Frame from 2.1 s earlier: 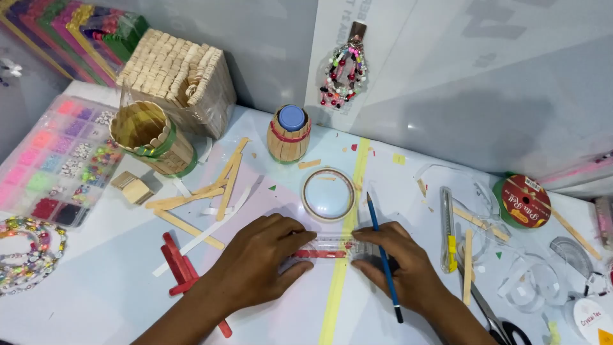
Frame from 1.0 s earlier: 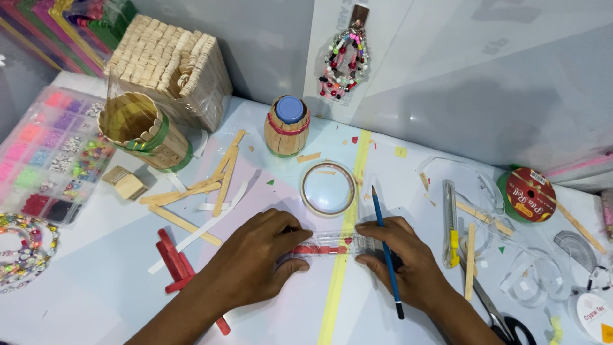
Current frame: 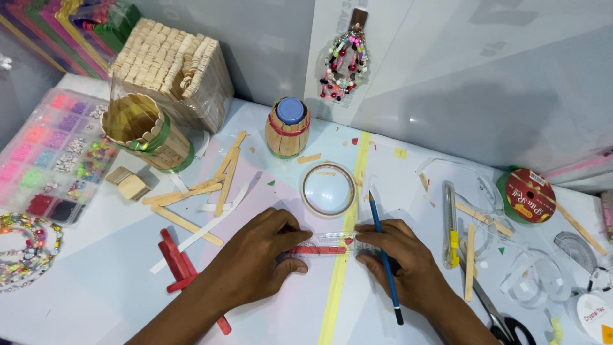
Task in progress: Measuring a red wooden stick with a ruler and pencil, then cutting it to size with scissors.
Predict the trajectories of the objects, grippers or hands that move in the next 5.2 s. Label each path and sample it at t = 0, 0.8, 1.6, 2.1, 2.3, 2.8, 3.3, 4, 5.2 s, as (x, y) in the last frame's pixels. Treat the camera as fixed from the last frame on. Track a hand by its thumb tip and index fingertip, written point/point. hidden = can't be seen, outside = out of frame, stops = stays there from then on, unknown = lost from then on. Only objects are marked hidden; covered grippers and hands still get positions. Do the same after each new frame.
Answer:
blue pencil: (385, 258) (383, 261) (436, 241) (380, 215) (377, 216) (372, 219) (371, 235) (369, 241) (370, 236)
left hand: (307, 266)/(312, 234) (322, 271)/(315, 256) (322, 282)/(324, 255) (319, 279)/(326, 252) (319, 278)/(325, 253) (318, 279)/(325, 252) (315, 281)/(323, 255) (312, 283)/(322, 257) (311, 285)/(323, 255)
right hand: (359, 260)/(356, 236) (357, 261)/(356, 241) (393, 233)/(376, 210) (351, 233)/(345, 234) (349, 234)/(344, 235) (344, 239)/(340, 241) (342, 248)/(336, 241) stops

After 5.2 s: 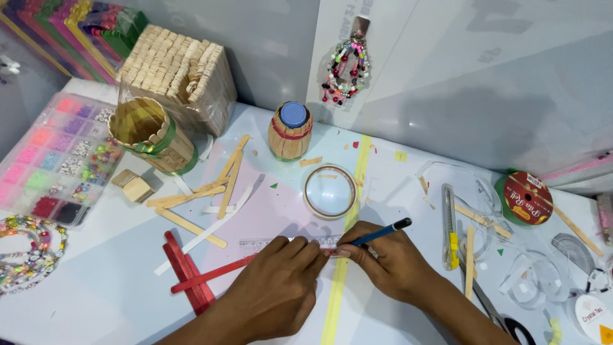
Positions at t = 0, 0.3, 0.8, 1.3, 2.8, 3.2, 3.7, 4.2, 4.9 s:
blue pencil: (371, 237) (370, 233) (373, 231) (388, 254) (403, 243) (398, 255) (390, 259) stops
clear plastic ruler: (306, 245) (307, 246) (307, 246) (307, 245) (311, 231) (309, 239) (306, 241) stops
left hand: (313, 285)/(325, 256) (311, 285)/(321, 264) (309, 287)/(324, 261) (318, 270)/(325, 258) (321, 244)/(320, 213) (317, 250)/(322, 223) (314, 255)/(321, 225) (315, 253)/(319, 226) (313, 253)/(319, 219)
right hand: (343, 249)/(337, 244) (346, 247)/(343, 242) (347, 244)/(345, 239) (360, 240)/(345, 231) (361, 248)/(364, 219) (362, 261)/(364, 223) (358, 263)/(363, 227) (359, 261)/(363, 227) (358, 257)/(361, 223)

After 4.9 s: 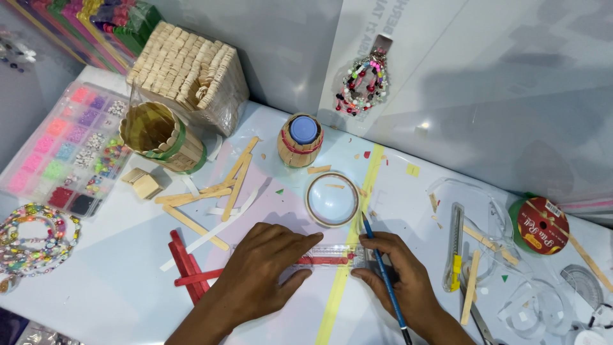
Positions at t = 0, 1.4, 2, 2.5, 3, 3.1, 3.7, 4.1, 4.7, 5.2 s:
blue pencil: (386, 279) (385, 272) (384, 271) (383, 271) (384, 275) (398, 270) (382, 249) (372, 246) (366, 250) (358, 256)
left hand: (312, 269)/(321, 237) (313, 272)/(318, 243) (312, 275)/(315, 254) (308, 269)/(315, 261) (296, 268)/(315, 257) (295, 267)/(314, 257) (301, 267)/(315, 258) (300, 268)/(316, 258) stops
right hand: (356, 274)/(363, 241) (357, 268)/(365, 235) (356, 266)/(364, 233) (356, 264)/(363, 233) (357, 266)/(364, 233) (379, 255)/(376, 232) (346, 258)/(337, 254) (342, 257)/(333, 252) (339, 257)/(331, 250) (337, 260)/(335, 253)

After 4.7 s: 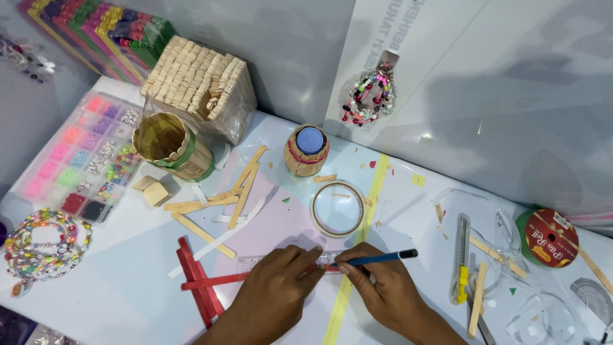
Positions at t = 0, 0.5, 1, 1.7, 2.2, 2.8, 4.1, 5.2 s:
blue pencil: (372, 260) (364, 266) (363, 266) (363, 254) (356, 257) (387, 277) (381, 289) (381, 289)
left hand: (302, 277)/(319, 267) (301, 277)/(320, 266) (304, 277)/(319, 266) (304, 278)/(319, 265) (303, 278)/(320, 265) (308, 277)/(322, 266) (308, 275)/(316, 244) (308, 272)/(316, 252)
right hand: (345, 266)/(337, 259) (343, 270)/(340, 263) (339, 270)/(336, 262) (342, 266)/(339, 259) (341, 266)/(339, 259) (361, 259)/(347, 243) (353, 279)/(354, 253) (353, 278)/(353, 253)

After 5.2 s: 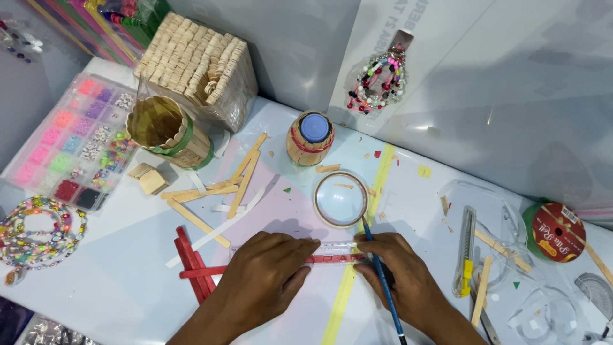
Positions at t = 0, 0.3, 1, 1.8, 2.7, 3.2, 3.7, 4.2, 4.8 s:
blue pencil: (384, 283) (383, 282) (382, 283) (372, 236) (356, 258) (351, 256) (347, 256) (384, 281) (389, 278)
red wooden stick: (320, 259) (321, 258) (320, 259) (318, 260) (318, 260) (318, 261) (317, 260) (316, 261) (307, 261)
left hand: (310, 264)/(318, 244) (309, 264)/(307, 267) (301, 265)/(310, 262) (294, 269)/(311, 261) (291, 272)/(312, 260) (290, 273)/(312, 260) (290, 273)/(312, 260) (293, 269)/(308, 263) (300, 271)/(307, 223)
right hand: (356, 271)/(356, 246) (356, 270)/(356, 244) (364, 267)/(357, 245) (335, 254)/(331, 254) (328, 261)/(325, 255) (329, 261)/(329, 256) (325, 263)/(325, 259) (358, 256)/(349, 241) (360, 272)/(361, 242)

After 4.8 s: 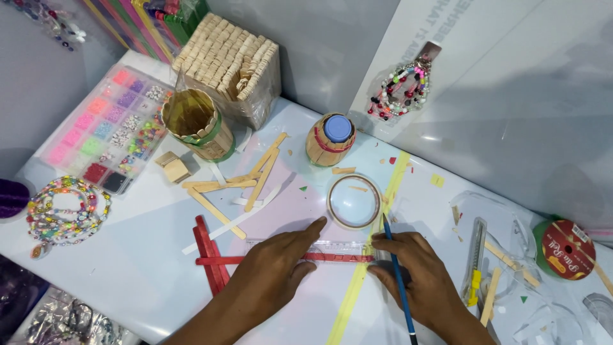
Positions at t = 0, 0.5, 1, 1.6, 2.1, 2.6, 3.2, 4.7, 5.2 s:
blue pencil: (399, 280) (399, 278) (400, 278) (396, 281) (392, 282) (405, 275) (413, 265) (392, 278) (406, 275)
clear plastic ruler: (317, 250) (319, 249) (323, 250) (323, 251) (319, 251) (317, 242) (307, 235) (312, 232) (328, 238)
left hand: (312, 267)/(323, 220) (297, 269)/(310, 212) (289, 264)/(301, 216) (286, 264)/(298, 217) (283, 263)/(295, 218) (299, 260)/(312, 214) (287, 253)/(291, 195) (294, 249)/(299, 199) (309, 262)/(312, 217)
right hand: (371, 272)/(373, 243) (369, 271)/(372, 242) (369, 275)/(373, 245) (366, 278)/(371, 249) (362, 277)/(364, 248) (370, 280)/(381, 238) (395, 237)/(388, 225) (366, 257)/(373, 253) (371, 266)/(384, 238)

